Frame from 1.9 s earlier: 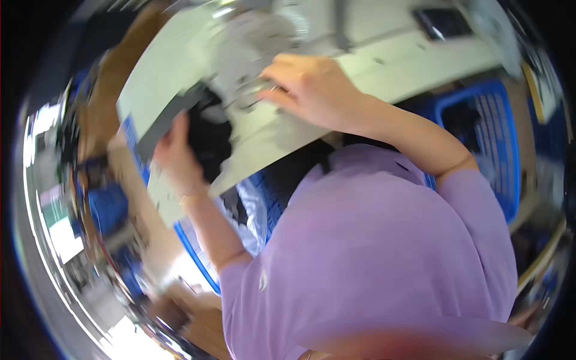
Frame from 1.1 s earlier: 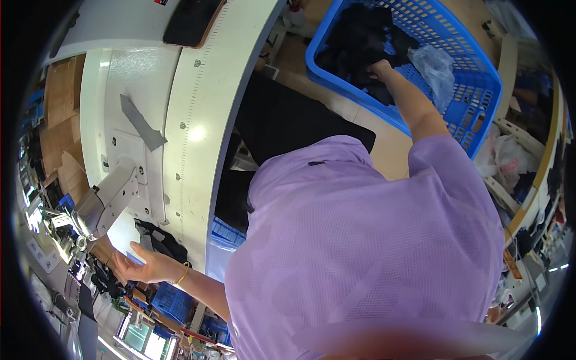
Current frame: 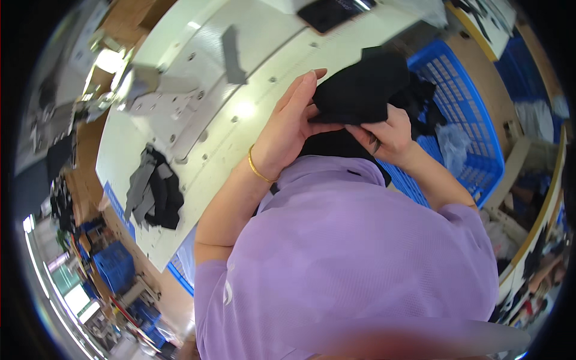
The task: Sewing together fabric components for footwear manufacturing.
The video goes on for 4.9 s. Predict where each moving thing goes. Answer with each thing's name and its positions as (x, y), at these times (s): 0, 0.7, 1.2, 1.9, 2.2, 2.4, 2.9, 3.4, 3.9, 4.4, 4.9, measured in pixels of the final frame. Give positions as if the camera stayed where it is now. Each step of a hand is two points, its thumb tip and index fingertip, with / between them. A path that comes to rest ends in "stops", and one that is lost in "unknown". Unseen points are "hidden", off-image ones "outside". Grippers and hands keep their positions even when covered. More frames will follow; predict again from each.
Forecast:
thread snips: (373, 144) (227, 83) (237, 110) (247, 8) (250, 10) (206, 21) (188, 92) (189, 91) (200, 99) (205, 103) (213, 111)
black fabric piece: (360, 88) (198, 103) (203, 118) (180, 156) (184, 152) (185, 151) (199, 155) (195, 152) (191, 158) stops
black fabric piece: hidden (186, 152) (162, 176) stops
black fabric piece: hidden (213, 147) (190, 155) stops
gray fabric strip: (232, 56) (232, 56) (232, 56) (229, 46) (228, 46) (186, 83) (197, 123) (157, 157) (153, 161) stops
left hand: (315, 77)/(333, 77) (222, 156)/(211, 144) (187, 161)/(166, 152) (156, 140)/(157, 134) (159, 137)/(160, 133) (160, 136)/(163, 132) (178, 136)/(172, 125) (165, 130)/(170, 122) (160, 132)/(163, 125) (162, 134)/(168, 128) (158, 132)/(167, 129)
right hand: (350, 126)/(358, 120) (206, 103)/(215, 102) (216, 128)/(221, 124) (243, 23)/(250, 18) (248, 24)/(253, 17) (200, 69)/(203, 67) (176, 124)/(185, 118) (176, 123)/(187, 120) (177, 129)/(185, 124) (182, 130)/(187, 131) (186, 136)/(190, 132)

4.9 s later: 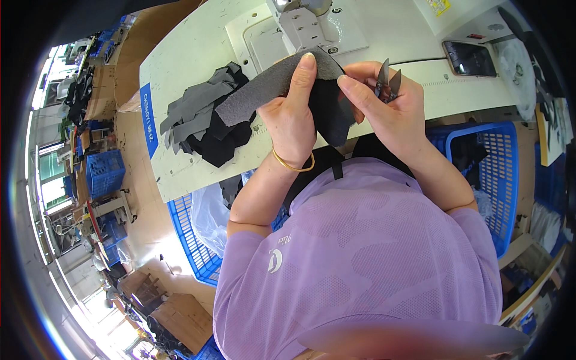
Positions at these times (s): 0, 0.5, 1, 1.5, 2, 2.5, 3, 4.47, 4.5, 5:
thread snips: (387, 83) (385, 81) (353, 33) (341, 5) (333, 8) (333, 6) (336, 17) (309, 55) (300, 63) (269, 71)
black fabric piece: (330, 110) (329, 110) (293, 68) (271, 42) (264, 42) (258, 43) (263, 35) (257, 28) (258, 28) (239, 103)
gray fabric strip: (271, 84) (269, 80) (231, 31) (223, 1) outside outside outside outside outside (184, 90)
left hand: (305, 57)/(314, 61) (307, 56)/(309, 58) (279, 18)/(284, 22) outside/(276, 2) outside (270, 3)/(275, 5) outside outside outside (222, 72)/(222, 73)
right hand: (343, 84)/(339, 82) (345, 79)/(340, 78) (312, 35)/(310, 43) (299, 7)/(296, 19) (292, 12)/(290, 24) (292, 11)/(289, 21) (298, 22)/(288, 29) (308, 70)/(308, 89) (306, 71)/(308, 88) (271, 80)/(280, 64)

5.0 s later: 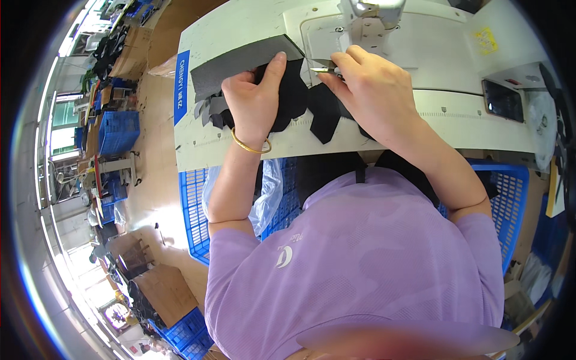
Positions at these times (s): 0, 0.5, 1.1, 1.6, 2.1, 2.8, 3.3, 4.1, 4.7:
thread snips: (328, 67) (322, 76) (324, 62) hidden hidden (262, 183) (346, 170) hidden hidden
pile of sewn black and gray pieces: (214, 110) (214, 110) (214, 110) (253, 103) (219, 168) (251, 176) (243, 173) (243, 173) hidden
black fabric piece: (291, 90) (276, 106) (271, 91) hidden hidden hidden hidden hidden hidden
gray fabric strip: (245, 61) (243, 77) (235, 67) hidden hidden hidden hidden hidden hidden
stack of gray fabric strips: hidden hidden hidden hidden hidden hidden hidden (451, 0) (458, 39)
left hand: (282, 55)/(279, 57) (265, 72)/(279, 81) (248, 73)/(240, 72) (223, 84)/(215, 92) (211, 144)/(192, 142) (250, 178)/(240, 179) (266, 175)/(266, 164) (256, 179)/(257, 175) (405, 94)/(403, 62)
right hand: (327, 76)/(339, 63) (308, 87)/(318, 71) (312, 64)/(324, 58) (274, 67)/(282, 37) (228, 137)/(227, 120) (269, 181)/(264, 176) (338, 173)/(329, 167) outside (454, 32)/(463, 21)

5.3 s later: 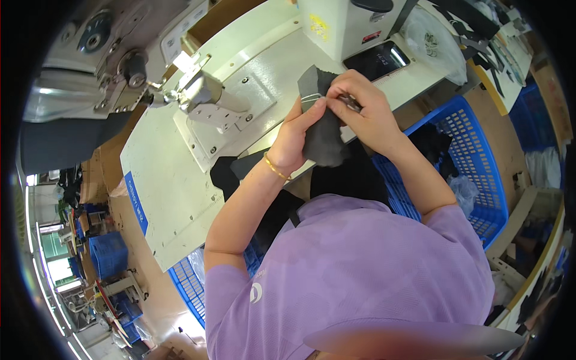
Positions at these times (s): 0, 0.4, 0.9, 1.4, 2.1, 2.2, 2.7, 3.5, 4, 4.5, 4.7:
thread snips: (349, 102) (384, 111) (434, 39) (442, 30) (372, 91) (359, 104) (382, 104) (306, 62) (345, 78) (324, 86) (314, 90)
black fabric piece: (248, 166) (248, 166) (248, 166) (248, 166) (248, 166) (248, 166) (248, 166) (248, 166) (248, 166) (248, 166) (265, 163)
stack of gray fabric strips: (321, 115) (335, 134) (328, 120) (316, 112) (318, 95) (305, 88) (289, 86) (285, 65) (294, 68) (254, 93) (254, 93)
rubber band: (311, 97) (339, 119) hidden hidden hidden hidden hidden hidden hidden hidden hidden
left hand: (320, 100)/(329, 92) (343, 124)/(343, 116) (325, 109)/(340, 108) (305, 97)/(330, 98) (287, 86)/(338, 74) (287, 68)/(317, 62) (290, 72)/(279, 61) (296, 74)/(282, 58) (311, 82)/(300, 55) (267, 168)/(253, 145) (270, 163)/(256, 147)
right hand: (332, 102)/(334, 93) (362, 115)/(361, 113) (420, 42)/(419, 45) (432, 32)/(436, 26) (327, 98)/(317, 96) (359, 71)/(331, 80) (343, 102)/(347, 80) (300, 83)/(311, 55) (333, 82)/(335, 67) (270, 67)/(269, 58) (264, 68)/(263, 61)

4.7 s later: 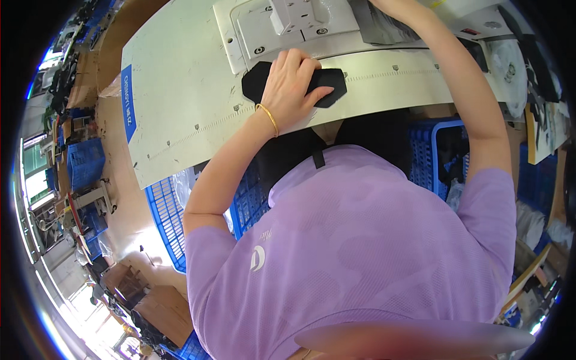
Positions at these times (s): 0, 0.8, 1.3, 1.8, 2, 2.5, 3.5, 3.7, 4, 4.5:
thread snips: (418, 42) (377, 32) (370, 27) (404, 29) (456, 27) (416, 30) (352, 45) stops
black fabric piece: (255, 83) (255, 83) (255, 83) (298, 88) (290, 81) (297, 78) (316, 93) (310, 96) (309, 100) (305, 96)
black fabric piece: (324, 86) (322, 61) (314, 66) (337, 53) (394, 36) (359, 55) (364, 42) stops
gray fabric strip: hidden (289, 54) (287, 48) (322, 25) (380, 14) (346, 28) (260, 63) (252, 70) (249, 75) (245, 63)
left hand: (325, 89)/(318, 65) (304, 38)/(306, 26) (257, 7)/(303, 29) (285, 67)/(292, 42) (281, 70)/(288, 48) (304, 96)/(316, 80) (296, 57)/(295, 45) (295, 44)/(296, 42) (291, 47)/(294, 46) (288, 36)/(297, 43)
right hand: outside (342, 36)/(345, 35) (336, 33)/(339, 35) (371, 27)/(373, 28) (425, 20)/(423, 15) (390, 30)/(390, 26) (319, 47)/(328, 49) (316, 52)/(324, 51) (320, 54)/(319, 56) (319, 48)/(317, 56)

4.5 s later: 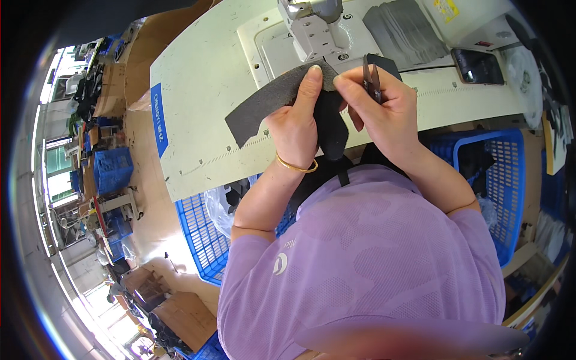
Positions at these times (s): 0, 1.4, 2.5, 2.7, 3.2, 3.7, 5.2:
thread snips: (372, 81) (363, 69) (335, 12) (331, 14) (327, 14) (328, 23) (368, 16)
black fabric piece: (330, 123) (323, 98) (281, 49) (277, 48) (267, 46) (267, 33) (223, 102)
gray fabric strip: (274, 97) (267, 66) (235, 10) (232, 9) (231, 5) outside (203, 99)
left hand: (312, 70)/(321, 75) (305, 47)/(304, 47) (285, 2)/(283, 4) (283, 5)/(282, 3) (281, 12)/(284, 9) (270, 1)/outside (233, 98)/(202, 91)
right hand: (341, 83)/(340, 89) (335, 63)/(340, 74) (309, 16)/(311, 39) (306, 16)/(308, 40) (304, 18)/(305, 40) (304, 29)/(298, 44) (374, 19)/(372, 9)

